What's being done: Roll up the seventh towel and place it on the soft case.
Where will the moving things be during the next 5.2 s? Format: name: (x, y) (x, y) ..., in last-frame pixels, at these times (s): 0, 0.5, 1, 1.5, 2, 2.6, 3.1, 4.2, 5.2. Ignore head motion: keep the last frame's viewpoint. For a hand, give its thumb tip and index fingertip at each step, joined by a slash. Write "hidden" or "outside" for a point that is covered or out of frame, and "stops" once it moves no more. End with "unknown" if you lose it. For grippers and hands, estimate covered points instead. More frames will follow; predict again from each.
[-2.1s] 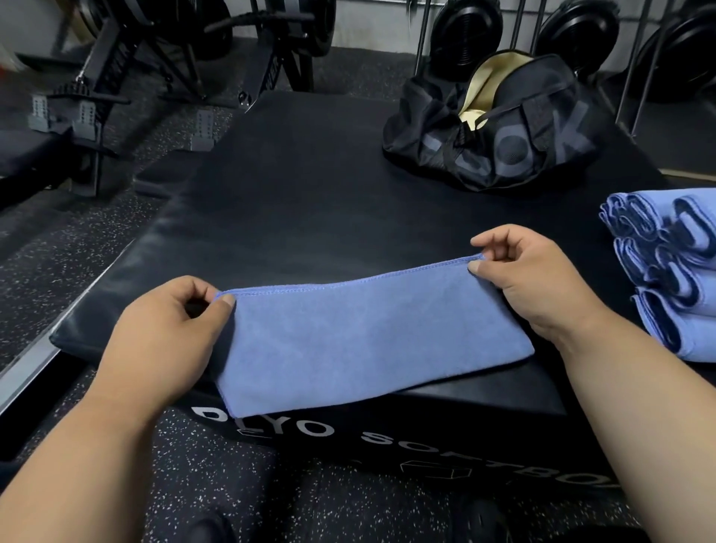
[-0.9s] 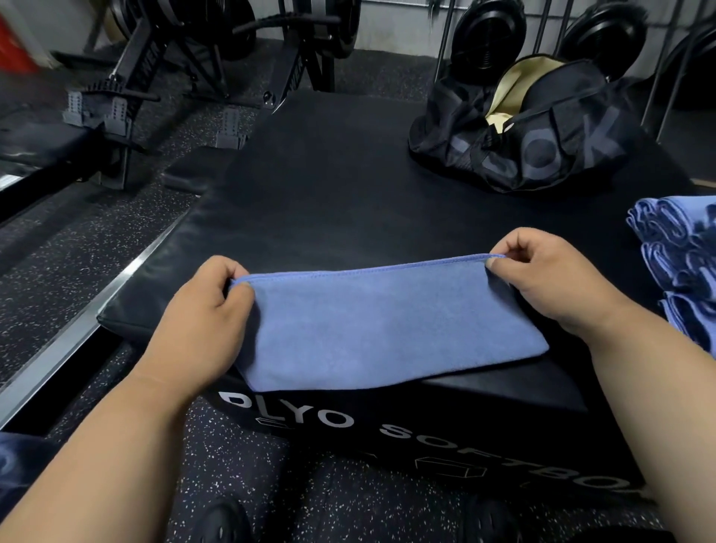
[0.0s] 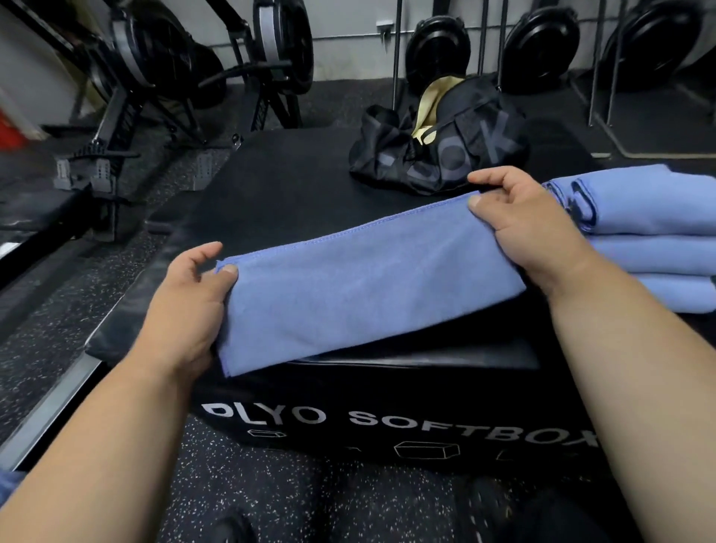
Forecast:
blue microfiber towel: (367, 282) (365, 297) (369, 296) (371, 285) (379, 279) (374, 283) (394, 295) (448, 300) (433, 291)
left hand: (235, 268)/(223, 244) (367, 311)/(346, 276) (308, 296)/(297, 269) (342, 292)/(304, 261) (360, 338)/(346, 293) (289, 372)/(315, 335) (390, 372)/(390, 367) (390, 362)/(395, 360) (392, 309)/(374, 328)
right hand: (472, 200)/(467, 182) (379, 292)/(376, 260) (442, 275)/(441, 251) (460, 252)/(437, 244) (399, 275)/(405, 243) (467, 256)/(462, 234) (444, 254)/(430, 228) (485, 384)/(497, 371) (459, 314)/(474, 313)

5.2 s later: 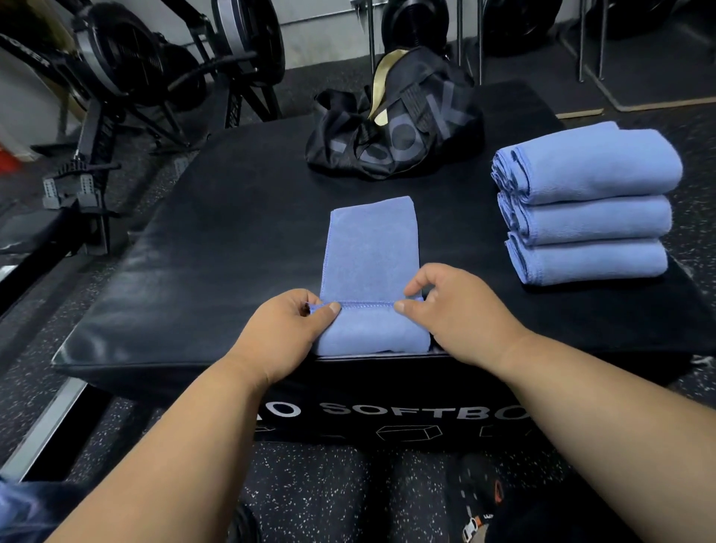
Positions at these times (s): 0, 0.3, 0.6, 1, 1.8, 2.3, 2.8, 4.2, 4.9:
left hand: (334, 302)/(318, 323) (334, 301)/(317, 322) (334, 299)/(318, 320) (330, 301)/(306, 304) (342, 348)/(356, 307) (342, 339)/(351, 309) (341, 353)/(342, 310) (329, 284)/(313, 285) (365, 339)/(355, 282)
right hand: (397, 301)/(413, 299) (386, 314)/(395, 292) (398, 315)/(404, 288) (401, 327)/(423, 300) (411, 333)/(375, 313) (405, 337)/(399, 334) (401, 345)/(417, 324) (408, 272)/(414, 273) (399, 311)/(400, 260)

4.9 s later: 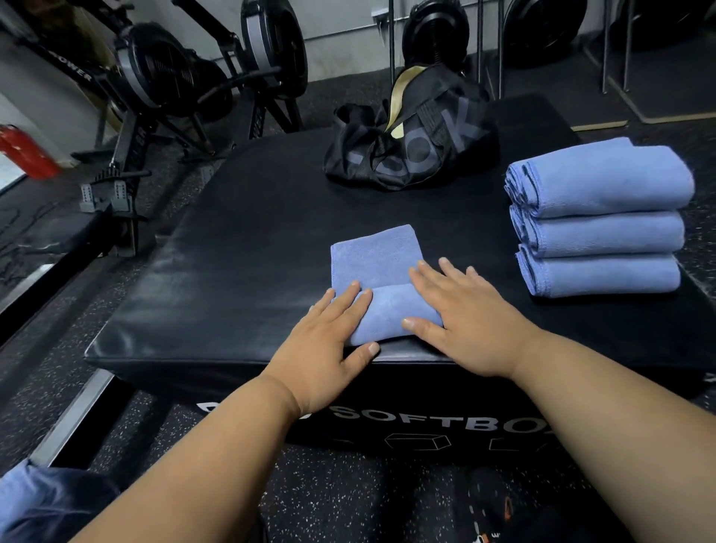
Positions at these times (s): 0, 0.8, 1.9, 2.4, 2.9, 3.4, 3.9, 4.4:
blue microfiber towel: (380, 284) (375, 289) (377, 286) (377, 288) (375, 289) (428, 242) (469, 210) (467, 210)
left hand: (375, 344)/(367, 288) (348, 313)/(347, 312) (376, 285)/(370, 252) (360, 279)/(356, 258) (366, 320)/(350, 266) (416, 269)/(403, 225) (452, 234)/(448, 192) (450, 240)/(411, 183)
right hand: (407, 318)/(411, 268) (409, 309)/(411, 283) (398, 253)/(393, 241) (394, 273)/(388, 249) (402, 271)/(400, 240) (444, 279)/(446, 237) (470, 274)/(478, 231) (466, 272)/(475, 237)

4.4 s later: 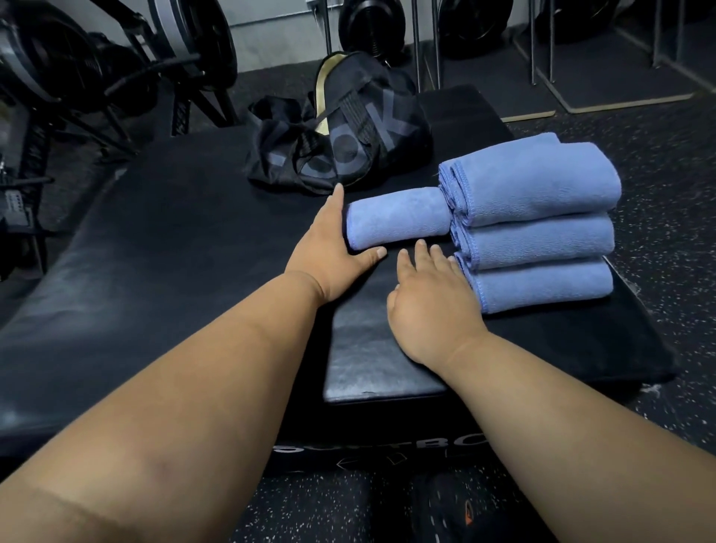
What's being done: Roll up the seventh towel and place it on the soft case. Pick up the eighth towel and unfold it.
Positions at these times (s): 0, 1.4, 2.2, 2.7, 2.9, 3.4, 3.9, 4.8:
blue microfiber towel: (398, 216) hidden hidden hidden hidden hidden hidden (384, 243)
left hand: (382, 251)/(336, 188) outside outside outside outside outside outside unknown
right hand: (400, 287)/(408, 245) outside outside outside outside outside outside outside

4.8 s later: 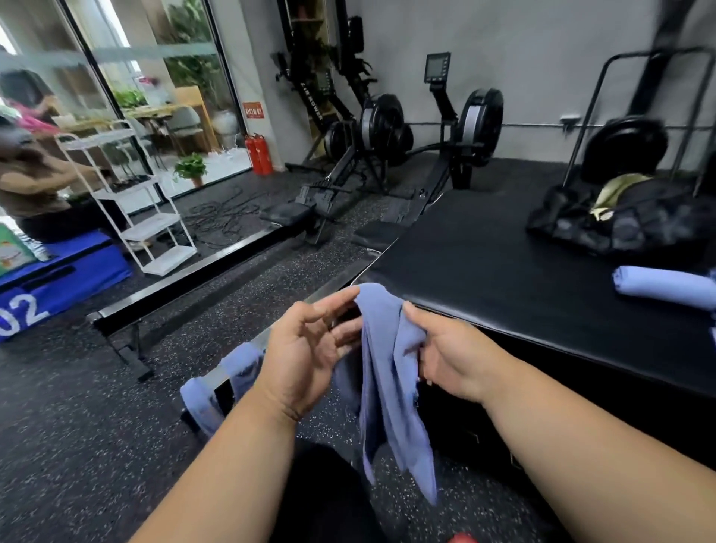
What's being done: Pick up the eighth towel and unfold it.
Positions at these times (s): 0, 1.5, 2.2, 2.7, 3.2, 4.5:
blue Yoga Fitness towel: (388, 375) (452, 378) (426, 375) (446, 399) (429, 374) (479, 336)
left hand: (322, 309)/(355, 294) (349, 303)/(349, 285) (323, 302)/(319, 288) (325, 319)/(322, 306) (319, 302)/(323, 292) (370, 287)/(381, 279)
right hand: (404, 307)/(383, 321) (538, 300)/(543, 280) (517, 320)/(509, 289) (544, 289)/(529, 260) (553, 293)/(553, 278) (597, 266)/(615, 250)

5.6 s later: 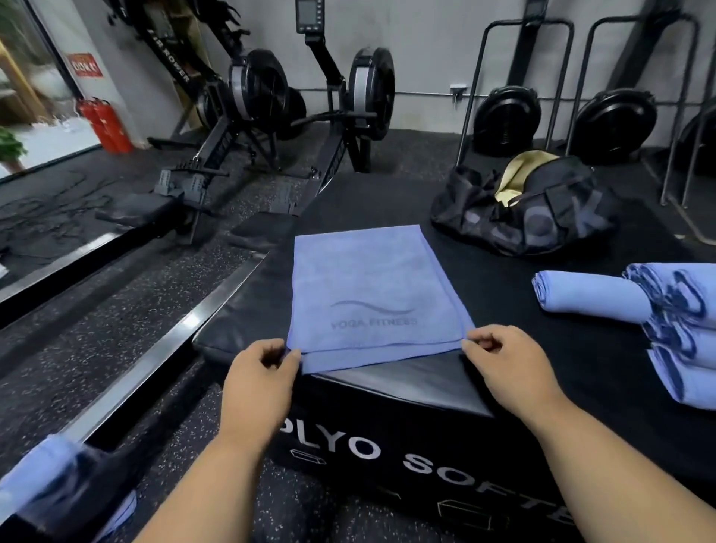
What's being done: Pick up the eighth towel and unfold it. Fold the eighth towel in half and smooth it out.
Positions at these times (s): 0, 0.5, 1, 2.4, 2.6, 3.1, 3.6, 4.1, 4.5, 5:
left hand: (301, 351)/(294, 350) (297, 360)/(302, 341) (308, 337)/(311, 333) (311, 406)/(311, 381) (310, 401)/(312, 372) (307, 373)/(312, 367) (319, 379)/(312, 369) (318, 388)/(318, 371) (315, 394)/(321, 379) (315, 384)/(324, 355)
right hand: (465, 345)/(465, 342) (458, 336)/(451, 327) (482, 310)/(471, 314) (482, 356)/(479, 354) (478, 361)/(478, 353) (477, 354)/(479, 353) stops

